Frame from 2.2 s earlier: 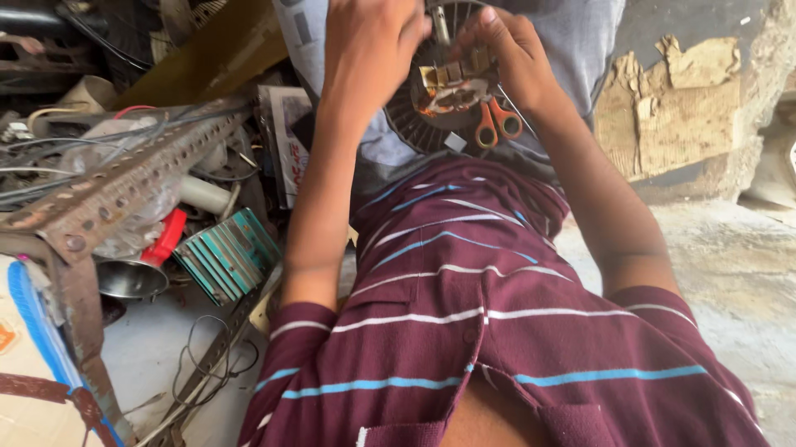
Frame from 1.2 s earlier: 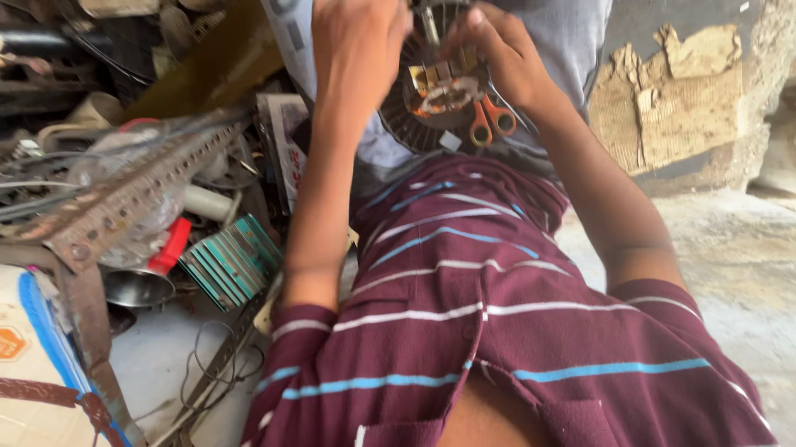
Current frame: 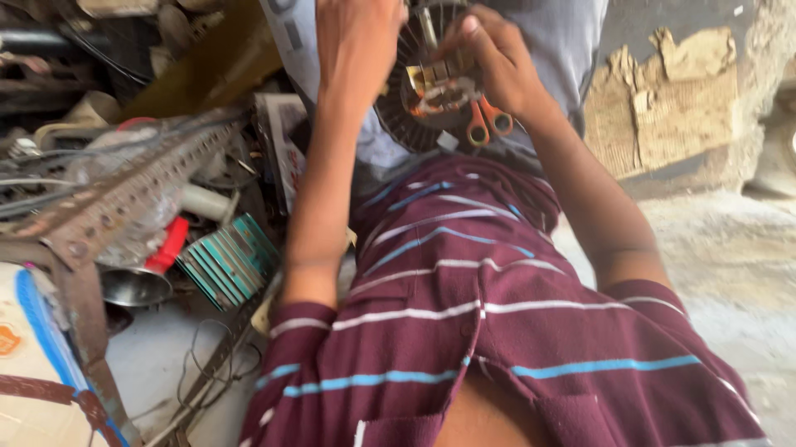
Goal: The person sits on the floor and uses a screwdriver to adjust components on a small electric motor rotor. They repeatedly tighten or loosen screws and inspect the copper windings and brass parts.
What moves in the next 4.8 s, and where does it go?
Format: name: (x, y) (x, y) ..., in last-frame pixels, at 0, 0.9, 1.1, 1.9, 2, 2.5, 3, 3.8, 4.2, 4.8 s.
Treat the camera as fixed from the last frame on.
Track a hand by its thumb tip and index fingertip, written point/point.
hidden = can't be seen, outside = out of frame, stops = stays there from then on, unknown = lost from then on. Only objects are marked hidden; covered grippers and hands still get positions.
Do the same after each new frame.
motor rotor with shaft and copper windings: (442, 84) (443, 82) (444, 84) (446, 80) (446, 80) (446, 80) (467, 73) (451, 79) stops
right hand: (474, 27)/(450, 53) (478, 64)/(474, 63) (474, 26)/(452, 53) (472, 88)/(474, 97) (482, 74)/(479, 76) (479, 67)/(468, 63) (460, 96)/(465, 91) (463, 124)/(451, 111) (472, 89)/(471, 90) (466, 98)/(461, 82)

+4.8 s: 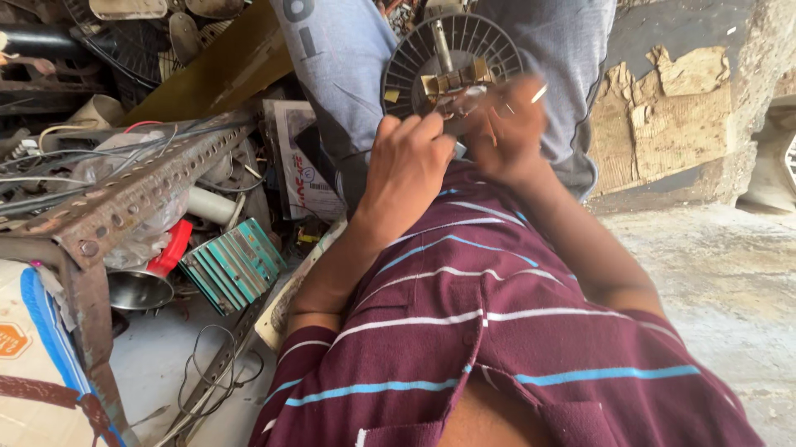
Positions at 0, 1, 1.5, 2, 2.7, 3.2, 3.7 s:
left hand: (449, 145)/(446, 149) (440, 15)/(422, 16) (451, 141)/(445, 148) (433, 26)/(413, 25) (458, 120)/(455, 125) unknown
right hand: (472, 107)/(468, 92) (493, 55)/(467, 63) (463, 134)/(461, 124) (486, 42)/(466, 56) (470, 126)/(470, 119) (475, 40)/(461, 66) (475, 123)/(480, 97)

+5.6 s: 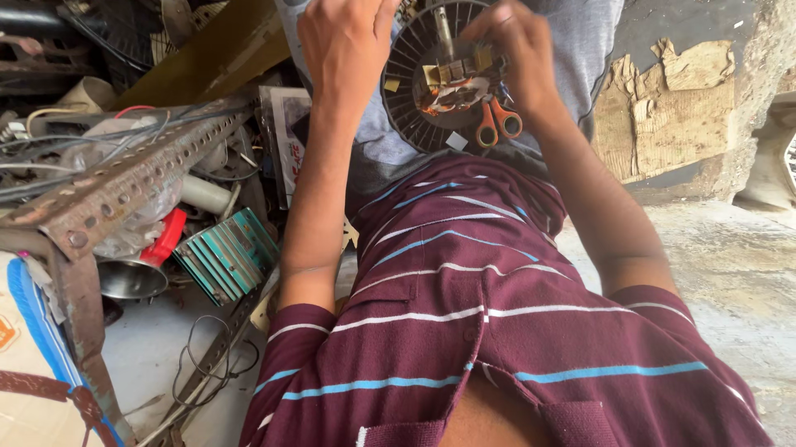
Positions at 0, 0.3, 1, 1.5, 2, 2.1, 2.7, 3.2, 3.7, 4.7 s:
motor rotor with shaft and copper windings: (456, 81) (457, 84) (454, 79) (460, 80) (478, 77) (451, 78) (453, 80) (447, 79) (472, 77) (467, 73)
right hand: (503, 6)/(474, 34) (463, 39)/(470, 42) (460, 92)/(469, 90) (488, 34)/(467, 60) (466, 99)/(471, 98) (465, 90)/(471, 100) (479, 85)/(477, 68) (457, 125)/(440, 111) (465, 103)/(464, 94) (455, 120)/(463, 111)

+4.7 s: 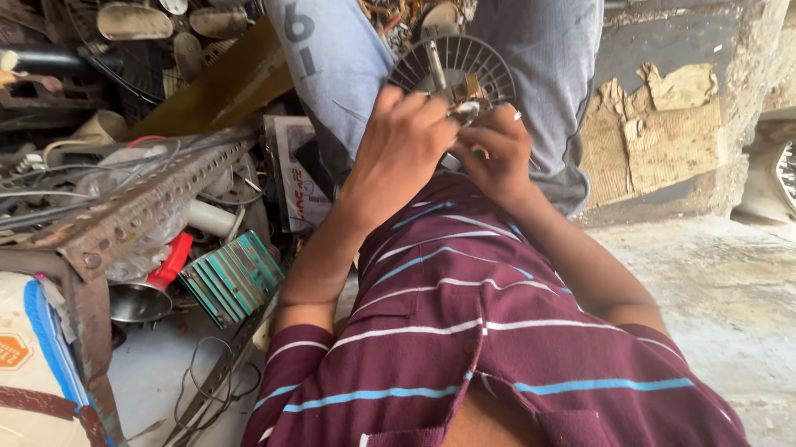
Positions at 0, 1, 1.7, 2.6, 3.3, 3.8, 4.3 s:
motor rotor with shaft and copper windings: (460, 99) (450, 104) (449, 107) (453, 101) (448, 105) (477, 97) (450, 106)
left hand: (452, 136)/(446, 137) (441, 159)/(436, 162) unknown
right hand: (451, 143)/(458, 135) (452, 147)/(445, 138) (491, 72)/(482, 85) (446, 139)/(444, 124) (457, 87)/(450, 84) (469, 124)/(471, 117) (481, 47)/(459, 77)

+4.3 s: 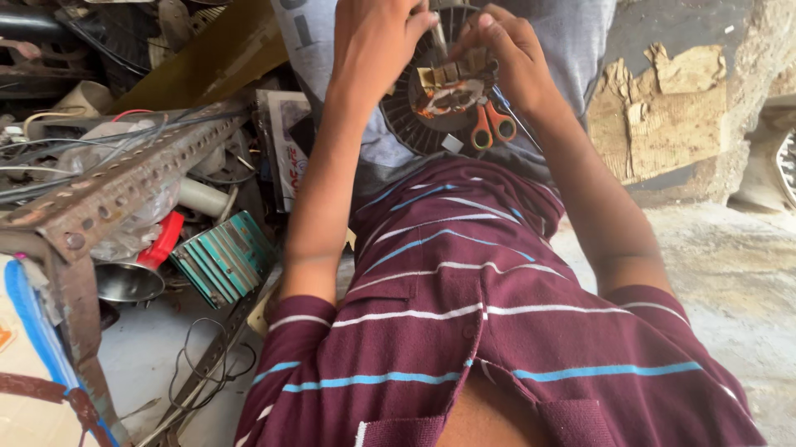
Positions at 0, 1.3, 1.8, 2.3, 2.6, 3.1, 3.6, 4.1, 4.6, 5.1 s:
motor rotor with shaft and copper windings: (451, 83) (471, 93) (475, 103) (460, 101) (461, 100) (469, 81) (448, 88) (464, 77) (442, 91) (450, 82)
left hand: (442, 14)/(423, 11) (466, 152)/(464, 135) (468, 121)/(463, 130) (440, 45)/(427, 45) (458, 156)/(454, 135) (477, 8)/(464, 11) (431, 99)/(424, 96) (450, 104)/(456, 91) (404, 27)/(384, 36) (451, 154)/(445, 148)
right hand: (487, 19)/(462, 53) (466, 60)/(458, 62) (477, 163)/(486, 146) (504, 77)/(479, 79) (488, 50)/(476, 55) (468, 102)/(471, 101) (474, 27)/(452, 57) (451, 115)/(456, 105) (469, 38)/(454, 61) (463, 132)/(457, 118)

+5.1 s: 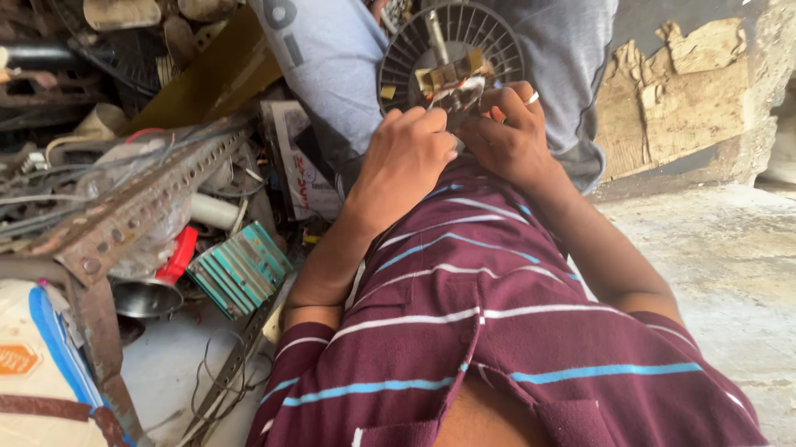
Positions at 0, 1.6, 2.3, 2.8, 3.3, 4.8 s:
motor rotor with shaft and copper windings: (451, 79) (462, 105) (467, 89) (484, 74) (457, 82) (454, 85)
left hand: (457, 152)/(450, 147) (450, 76)/(430, 74) (452, 167)/(444, 177) (475, 48)/(464, 57) (419, 14)/(403, 21) (425, 69)/(410, 70)
right hand: (469, 129)/(461, 115) (501, 50)/(466, 90) (472, 139)/(467, 126) (469, 102)/(473, 96) (488, 12)/(460, 50) (477, 12)/(457, 52)

